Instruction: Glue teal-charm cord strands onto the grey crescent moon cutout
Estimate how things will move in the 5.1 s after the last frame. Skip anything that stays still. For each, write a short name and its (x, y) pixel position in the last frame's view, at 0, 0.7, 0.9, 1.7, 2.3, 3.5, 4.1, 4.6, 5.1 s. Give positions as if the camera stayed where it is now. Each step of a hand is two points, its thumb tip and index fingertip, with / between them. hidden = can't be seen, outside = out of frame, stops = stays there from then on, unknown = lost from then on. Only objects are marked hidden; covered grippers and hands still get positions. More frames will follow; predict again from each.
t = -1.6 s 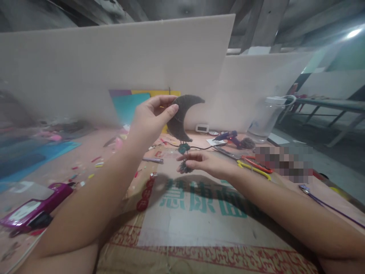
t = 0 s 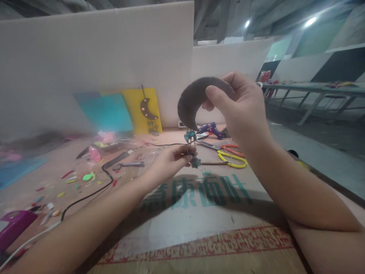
grey crescent moon cutout with charms: (197, 91) (197, 95) (200, 90) (201, 94) (193, 102) (203, 100) (214, 119) (194, 109) (185, 114)
left hand: (195, 157)/(197, 153) (191, 147)/(193, 152) (183, 139)/(184, 145) (188, 161)/(190, 161) (189, 144)/(192, 138) (184, 143)/(183, 137) (187, 138)/(191, 139) (184, 137)/(188, 143) (185, 137)/(188, 140)
right hand: (207, 87)/(213, 96) (207, 89)/(213, 97) (212, 84)/(218, 92) (212, 87)/(217, 95) (202, 96)/(207, 102) (210, 86)/(215, 95) (209, 97)/(213, 99) (204, 91)/(193, 111) (183, 118)/(189, 122)

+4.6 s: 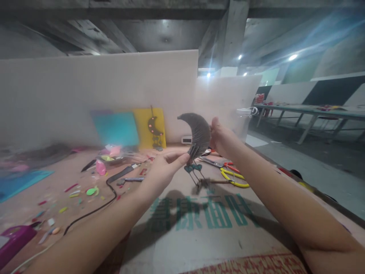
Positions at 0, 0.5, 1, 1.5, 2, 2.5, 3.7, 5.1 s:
grey crescent moon cutout with charms: (200, 131) (191, 134) (178, 128) (180, 130) (185, 134) (186, 139) (190, 185) (187, 186)
grey cord strand with teal charms: hidden hidden hidden (198, 170) (204, 154) (218, 156) (208, 197) (208, 195)
left hand: (191, 155)/(193, 160) (191, 155)/(193, 157) (179, 144)/(177, 148) (179, 148)/(176, 153) (182, 152)/(180, 155) (188, 153)/(184, 159) (186, 210)/(179, 227) (184, 185)/(186, 185)
right hand: (209, 118)/(198, 132) (190, 138)/(194, 141) (181, 154)/(181, 155) (186, 157)/(185, 162) (200, 142)/(201, 149) (211, 146)/(212, 151) (194, 182)/(198, 189) (213, 151)/(216, 152)

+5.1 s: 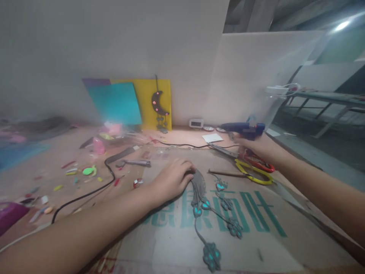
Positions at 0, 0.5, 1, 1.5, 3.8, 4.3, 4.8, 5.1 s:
blue hot glue gun: (244, 129) (239, 164) (229, 174) (232, 169) (221, 151) (221, 151) (216, 146) (216, 147)
long translucent glue stick: hidden hidden hidden hidden (136, 104) (299, 75) (307, 92) (307, 97)
left hand: (192, 175)/(194, 174) (193, 175)/(195, 177) (193, 177)/(197, 171) (192, 174)/(195, 169) (124, 113)/(127, 116) (241, 122)/(242, 120) (218, 147)/(219, 135) (218, 145)/(220, 141)
right hand: (231, 139)/(234, 140) (232, 175)/(237, 178) (226, 183)/(227, 183) (229, 174)/(234, 176) (235, 130)/(231, 125) (224, 139)/(225, 149) (240, 124)/(239, 128) (237, 128)/(238, 133)

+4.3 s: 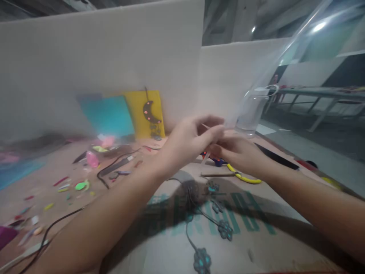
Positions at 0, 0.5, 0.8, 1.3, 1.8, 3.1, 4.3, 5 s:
blue hot glue gun: (214, 158) (207, 149) (207, 150) (207, 150) (207, 151) hidden (223, 171) (223, 172)
long translucent glue stick: (259, 82) (278, 94) (278, 98) (296, 92) (269, 146) hidden (277, 148) (274, 149)
left hand: (219, 126)/(221, 124) (208, 149)/(209, 138) (208, 148)/(210, 144) (207, 148)/(208, 145) (207, 149)/(208, 145) (183, 177)/(184, 169) stops
right hand: (207, 143)/(211, 152) (225, 126)/(225, 130) (222, 131)/(225, 135) (217, 137)/(221, 141) (211, 155)/(206, 148) unknown

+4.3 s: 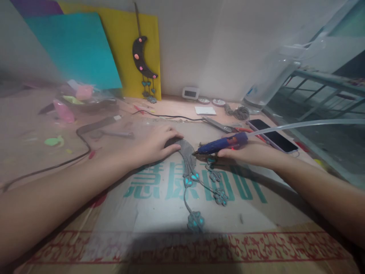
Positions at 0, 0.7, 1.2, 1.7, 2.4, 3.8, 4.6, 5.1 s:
blue hot glue gun: (224, 144) (225, 145) (226, 146) (227, 147) (224, 145) (203, 89) (199, 97) (208, 101)
long translucent glue stick: (305, 123) (304, 123) (305, 122) (305, 121) (305, 126) (282, 81) (280, 72) (288, 86)
right hand: (216, 154)/(210, 148) (215, 157)/(209, 151) (217, 158)/(212, 154) (218, 161)/(214, 155) (216, 156)/(209, 150) (200, 100)/(202, 102) (197, 102)/(197, 109) (204, 110)/(210, 115)

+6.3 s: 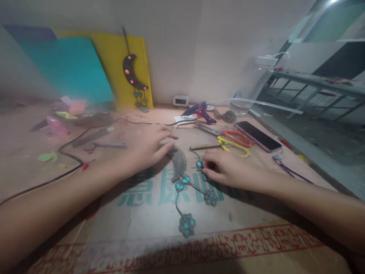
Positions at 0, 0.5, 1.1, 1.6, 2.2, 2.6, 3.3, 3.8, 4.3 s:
grey cord strand with teal charms: (200, 165) (210, 152) (195, 164) (200, 157) (200, 158) (194, 162) (196, 169) (194, 175) (192, 179)
left hand: (174, 143)/(177, 140) (201, 156)/(217, 140) (187, 140)/(191, 144) (201, 147)/(208, 149) (182, 145)/(182, 148) (182, 144)/(181, 147) (187, 140)/(190, 147) (181, 155)/(180, 157) (179, 154)/(180, 158)
right hand: (203, 171)/(208, 172) (209, 143)/(216, 147) (215, 141)/(216, 147) (196, 165)/(201, 150) (204, 161)/(202, 158) (204, 179)/(197, 177) (206, 170)/(199, 175) (199, 173)/(198, 177) (201, 182)/(191, 184)

